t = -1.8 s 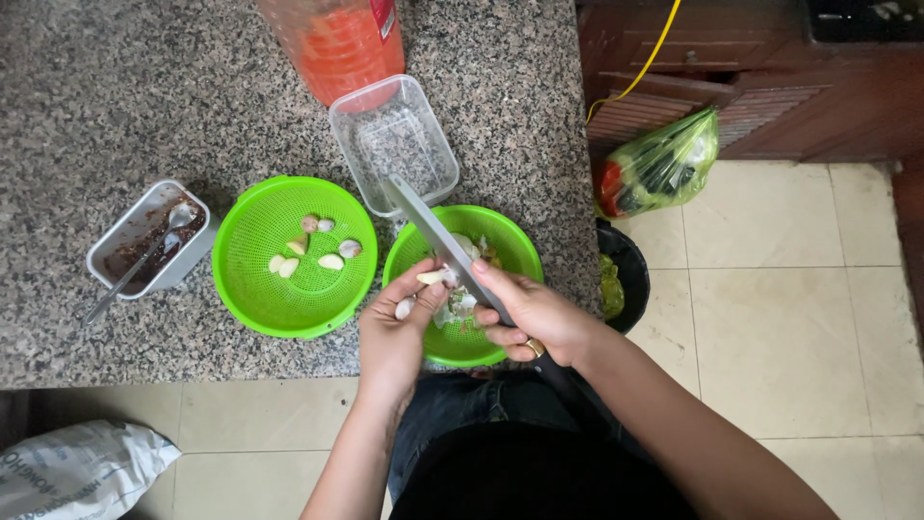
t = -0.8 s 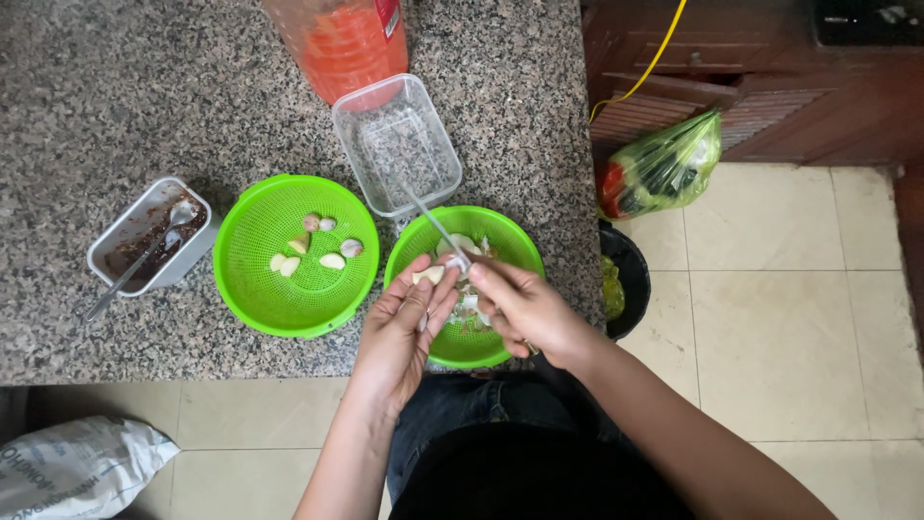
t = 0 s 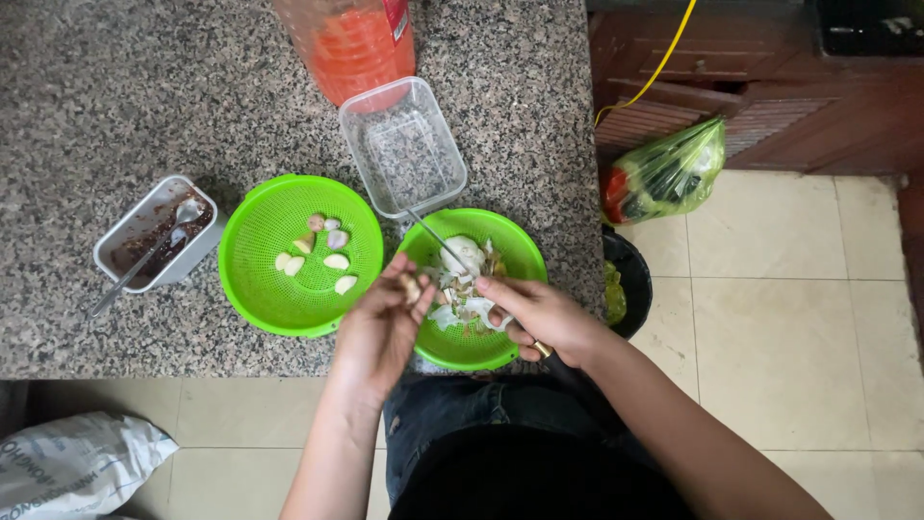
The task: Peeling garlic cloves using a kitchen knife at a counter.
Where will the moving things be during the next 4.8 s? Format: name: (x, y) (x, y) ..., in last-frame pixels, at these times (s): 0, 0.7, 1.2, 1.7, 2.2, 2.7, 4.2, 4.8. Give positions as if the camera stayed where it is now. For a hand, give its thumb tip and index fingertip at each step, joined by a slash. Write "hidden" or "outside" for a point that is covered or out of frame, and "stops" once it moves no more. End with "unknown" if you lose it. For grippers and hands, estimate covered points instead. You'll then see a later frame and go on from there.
garlic clove: (410, 286) (435, 273) (445, 273) (436, 284) (432, 288) (452, 282) (435, 282) (432, 275)
left hand: (402, 288)/(408, 255) (447, 282)/(435, 257) (444, 290)/(436, 263) (436, 285)/(436, 267) (426, 284)/(431, 277) (452, 294)/(447, 265) (428, 274)/(441, 262) (445, 284)/(426, 257)
right hand: (481, 280)/(475, 284) (474, 294)/(451, 270) (493, 254)/(487, 302) (484, 264)/(489, 312) (473, 284)/(457, 312) (477, 274)/(459, 299) (480, 280)/(462, 311) (479, 256)/(479, 302)

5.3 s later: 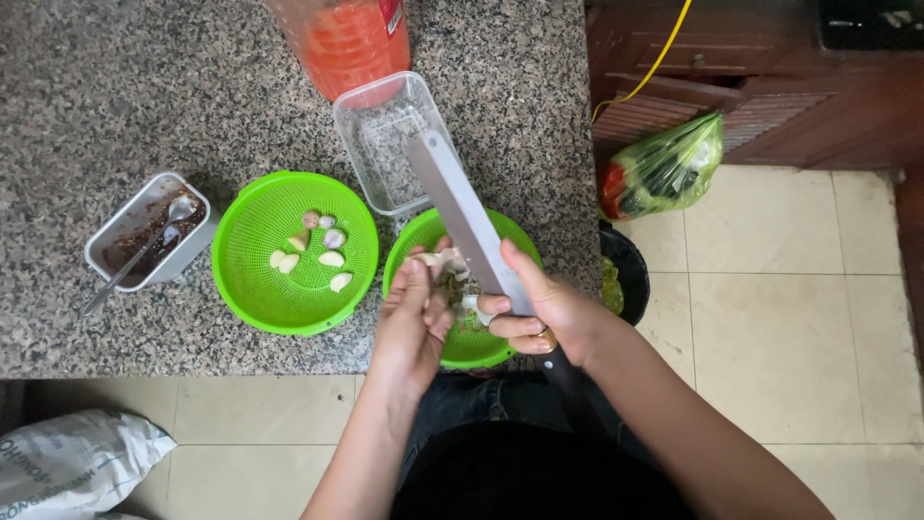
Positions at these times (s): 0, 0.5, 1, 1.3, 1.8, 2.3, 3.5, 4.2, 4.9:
kitchen knife with black handle: (491, 269) (468, 290) (477, 283) (477, 279) (483, 281) (483, 280) (483, 272) (483, 271) (503, 257)
garlic clove: (426, 261) (438, 274) (441, 269) (421, 264) (430, 263) (444, 273) stops
left hand: (412, 260)/(433, 249) (445, 278)/(441, 254) (439, 278)/(444, 256) (416, 270)/(426, 256) (422, 269)/(437, 249) (432, 274)/(452, 278) (436, 269)/(456, 278) (431, 263)/(440, 261) (440, 264)/(444, 256)
right hand: (499, 224)/(494, 289) (472, 278)/(453, 281) (484, 267)/(460, 287) (479, 261)/(467, 289) (484, 259)/(473, 295) (492, 265)/(480, 309) (490, 250)/(490, 300) (491, 238)/(482, 299) (510, 228)/(491, 280)

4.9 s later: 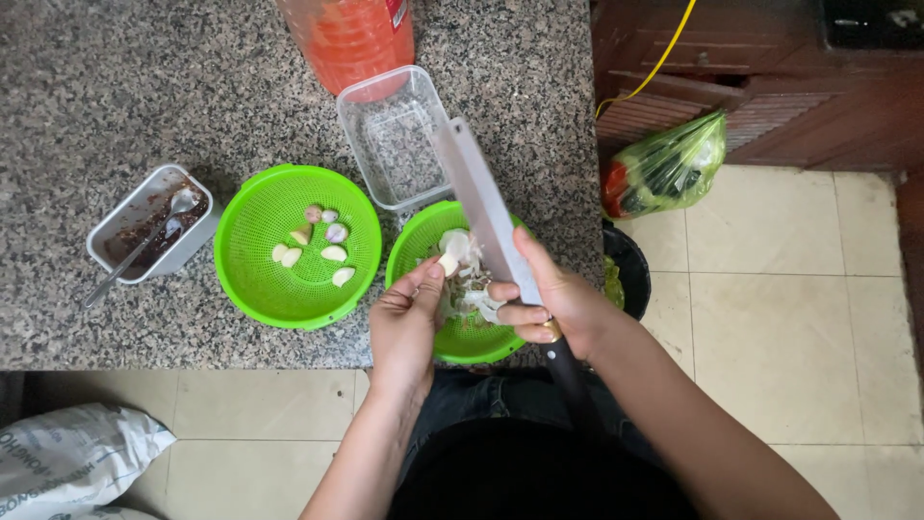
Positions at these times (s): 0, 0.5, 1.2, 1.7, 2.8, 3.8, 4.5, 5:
kitchen knife with black handle: (504, 254) (476, 270) (486, 270) (483, 260) (482, 261) (501, 268) (487, 266) (467, 292)
garlic clove: (448, 264) (447, 267) (450, 270) (453, 271) (451, 257) (317, 245) (300, 266) (300, 266)
left hand: (440, 261)/(444, 253) (439, 265)/(439, 261) (443, 272)/(442, 263) (439, 275)/(440, 260) (453, 269)/(445, 262) (311, 252)/(328, 254) (429, 276)/(426, 252) (441, 271)/(428, 243)
right hand: (511, 225)/(492, 277) (480, 256)/(459, 281) (493, 262)/(477, 296) (484, 246)/(470, 273) (486, 244)/(467, 278) (501, 238)/(494, 286) (490, 266)/(471, 260) (468, 308)/(452, 255)

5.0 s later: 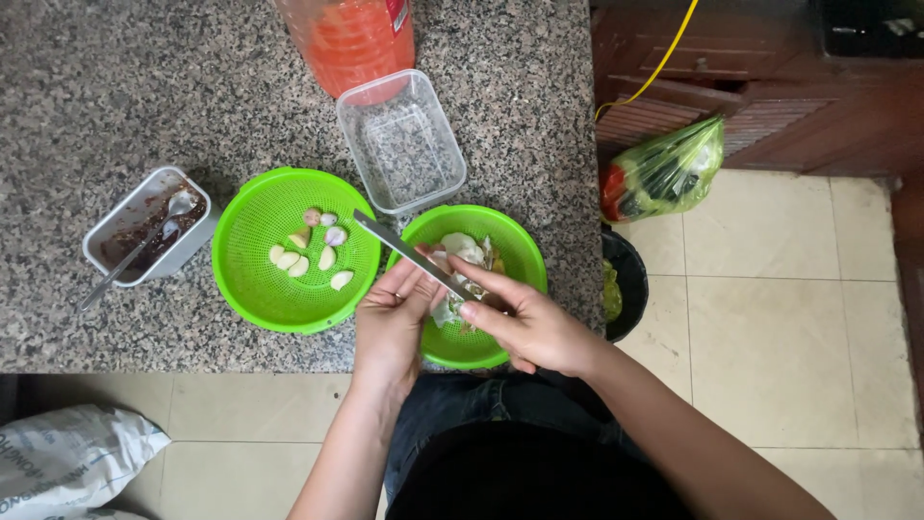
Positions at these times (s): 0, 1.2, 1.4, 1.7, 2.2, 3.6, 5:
kitchen knife with black handle: (465, 295) (489, 281) (476, 283) (473, 284) (467, 287) (506, 262) (472, 282)
garlic clove: (436, 261) (446, 280) (444, 273) (444, 271) (450, 280) (422, 268) (441, 272)
left hand: (439, 274)/(426, 246) (450, 278)/(447, 259) (437, 272)/(449, 265) (439, 269)/(446, 261) (444, 274)/(442, 265) (415, 271)/(425, 249) (438, 278)/(435, 264)
right hand: (466, 311)/(450, 258) (490, 252)/(483, 303) (482, 283)/(461, 274) (478, 287)/(457, 270) (473, 299)/(454, 269) (508, 231)/(498, 287) (469, 264)/(458, 288)

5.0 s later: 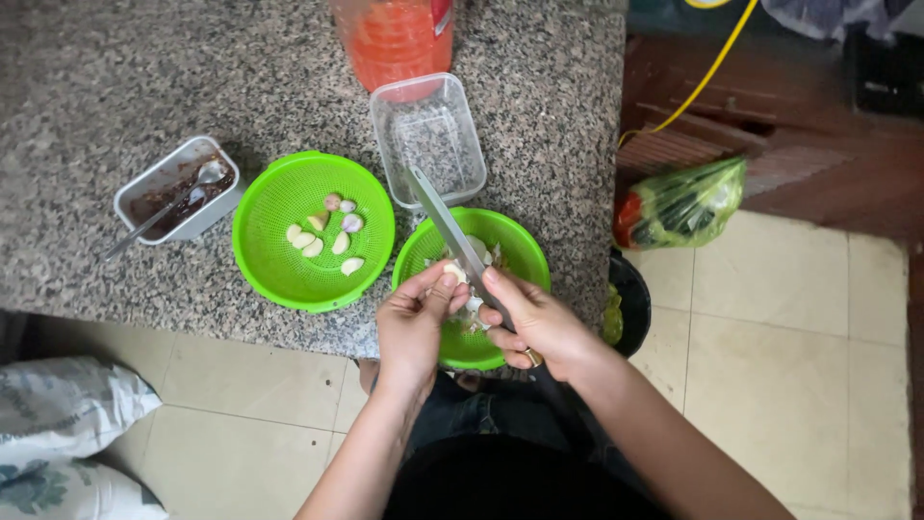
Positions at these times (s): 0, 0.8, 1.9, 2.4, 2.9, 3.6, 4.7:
kitchen knife with black handle: (482, 285) (488, 287) (455, 277) (437, 284) (316, 336) (381, 308) (461, 291)
garlic clove: (453, 272) (457, 268) (430, 259) (405, 260) (302, 320) (368, 294) (439, 279)
left hand: (450, 277)/(448, 263) (454, 270)/(456, 254) (434, 264)/(431, 252) (406, 267)/(407, 245) (302, 332)/(298, 313) (368, 309)/(366, 290) (432, 263)/(446, 264)
right hand: (482, 267)/(468, 289) (494, 285)/(479, 267) (459, 270)/(441, 269) (437, 280)/(431, 265) (315, 344)/(303, 311) (379, 315)/(365, 290) (460, 306)/(452, 260)

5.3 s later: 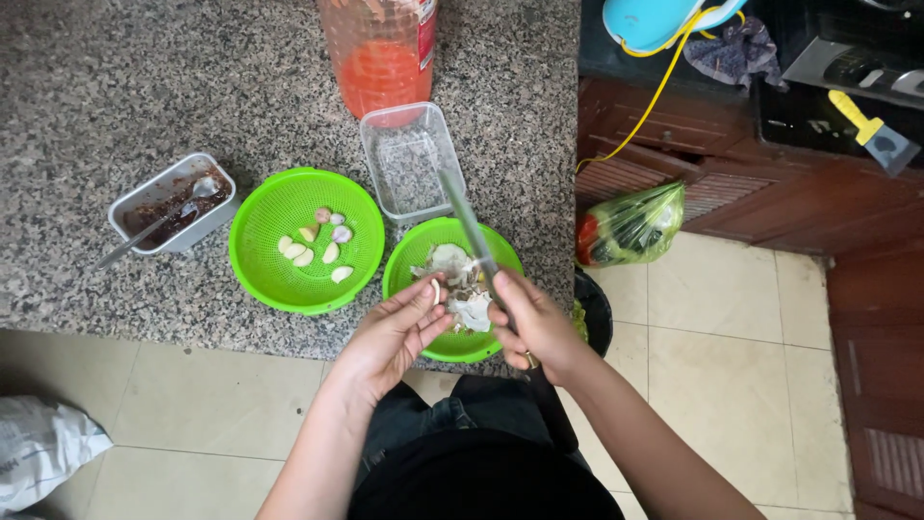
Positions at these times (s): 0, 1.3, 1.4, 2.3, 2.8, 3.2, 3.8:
kitchen knife with black handle: (491, 274) (476, 292) (472, 295) (476, 298) stops
garlic clove: (435, 290) (439, 278) (444, 280) (452, 281) stops
left hand: (431, 288)/(444, 278) (429, 276)/(436, 271) (434, 278)/(442, 275) (456, 289)/(455, 272) (453, 291)/(453, 274) stops
right hand: (498, 274)/(476, 278) (479, 299)/(469, 272) (475, 305)/(462, 275) (485, 302)/(466, 278) (495, 296)/(467, 302) (489, 291)/(489, 322) (494, 298)/(468, 313)

